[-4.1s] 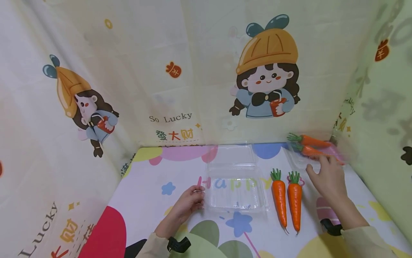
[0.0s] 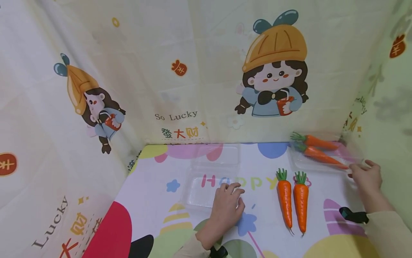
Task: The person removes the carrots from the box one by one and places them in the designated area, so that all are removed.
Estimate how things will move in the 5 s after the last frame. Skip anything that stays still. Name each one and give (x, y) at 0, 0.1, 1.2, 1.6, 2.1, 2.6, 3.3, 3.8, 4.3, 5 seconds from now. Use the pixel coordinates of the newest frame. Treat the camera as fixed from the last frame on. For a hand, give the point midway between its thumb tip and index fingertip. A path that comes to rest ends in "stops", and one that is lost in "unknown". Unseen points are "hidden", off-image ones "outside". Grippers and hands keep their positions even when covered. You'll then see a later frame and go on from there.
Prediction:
clear plastic clamshell box: (211, 182) (210, 182) (192, 184) (188, 184) (182, 182) (178, 182) (169, 181) stops
clear plastic clamshell box: hidden (324, 154) (299, 155) (291, 154) (276, 154) (267, 153) (253, 153) (248, 152) stops
orange toy carrot: hidden (315, 143) (290, 143) (282, 144) (270, 144) (260, 143) (249, 144) (245, 143) stops
orange toy carrot: hidden (319, 156) (295, 157) (287, 157) (274, 156) (264, 155) (252, 156) (247, 156) stops
left hand: (242, 197) (241, 197) (224, 194) (217, 193) (209, 192) (203, 191) (193, 190) (199, 183) (219, 165) (221, 164)

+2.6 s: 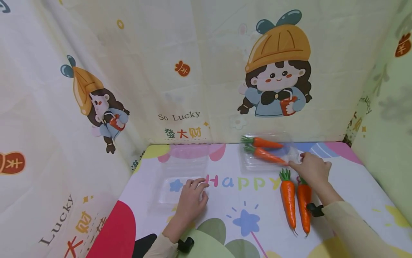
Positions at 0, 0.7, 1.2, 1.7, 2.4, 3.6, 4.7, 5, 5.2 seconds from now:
clear plastic clamshell box: (181, 181) (172, 181) stops
clear plastic clamshell box: (270, 153) (256, 153) (251, 152) (251, 152) (250, 153) (245, 169) (245, 180) stops
orange toy carrot: (263, 143) (252, 144) (247, 143) (247, 143) (246, 143) (241, 159) (242, 169) stops
orange toy carrot: (267, 156) (255, 156) (250, 156) (249, 156) (248, 156) (243, 173) (243, 186) stops
left hand: (206, 191) (196, 189) (202, 183) (222, 165) (223, 164) (215, 185) (214, 198) (216, 202) (216, 204)
right hand: (298, 163) (284, 162) (280, 161) (281, 159) (280, 162) (279, 184) (276, 193) stops

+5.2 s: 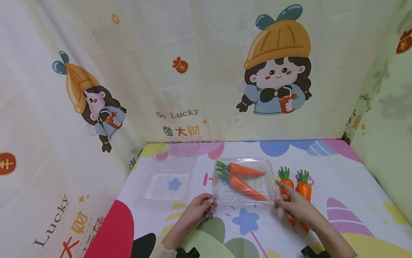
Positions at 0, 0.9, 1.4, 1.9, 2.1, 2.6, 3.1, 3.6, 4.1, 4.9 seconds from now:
right hand: (275, 194) (276, 195) (277, 194) (284, 202) (282, 204) (281, 205) (283, 203) (283, 207) (282, 206) (276, 204)

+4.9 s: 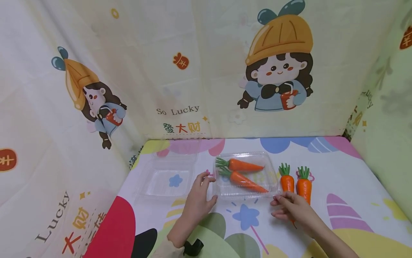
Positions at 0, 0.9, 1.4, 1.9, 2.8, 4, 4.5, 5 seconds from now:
orange toy carrot: (241, 166) (241, 166) (241, 166) (241, 166) (241, 166) (240, 177) stops
left hand: (217, 191) (235, 181) (224, 157) (215, 142) (216, 156) (214, 189) stops
right hand: (276, 201) (272, 197) (270, 199) (271, 209) (270, 220) (248, 177) (238, 178) (236, 179)

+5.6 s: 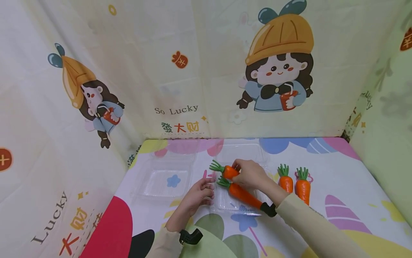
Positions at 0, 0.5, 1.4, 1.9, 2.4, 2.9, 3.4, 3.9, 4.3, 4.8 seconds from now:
orange toy carrot: (236, 176) (238, 170) (249, 174) (266, 176) (294, 182) (318, 195) (316, 199) stops
right hand: (233, 177) (235, 164) (248, 166) (266, 166) (297, 170) (324, 182) (323, 186) (328, 181) (321, 176) (287, 172)

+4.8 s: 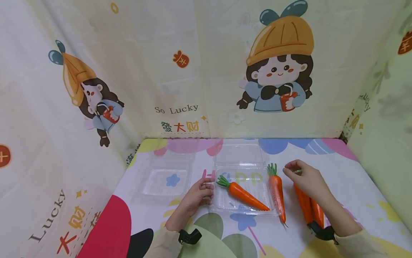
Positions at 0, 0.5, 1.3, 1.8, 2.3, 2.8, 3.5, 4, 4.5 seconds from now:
orange toy carrot: (243, 194) (243, 194) (242, 194) (242, 193) (244, 187) (245, 183) (270, 183) (293, 189) (326, 196)
right hand: (286, 172) (259, 180) (240, 197) (242, 195) (243, 188) (246, 178) (271, 175) (297, 180) (332, 186)

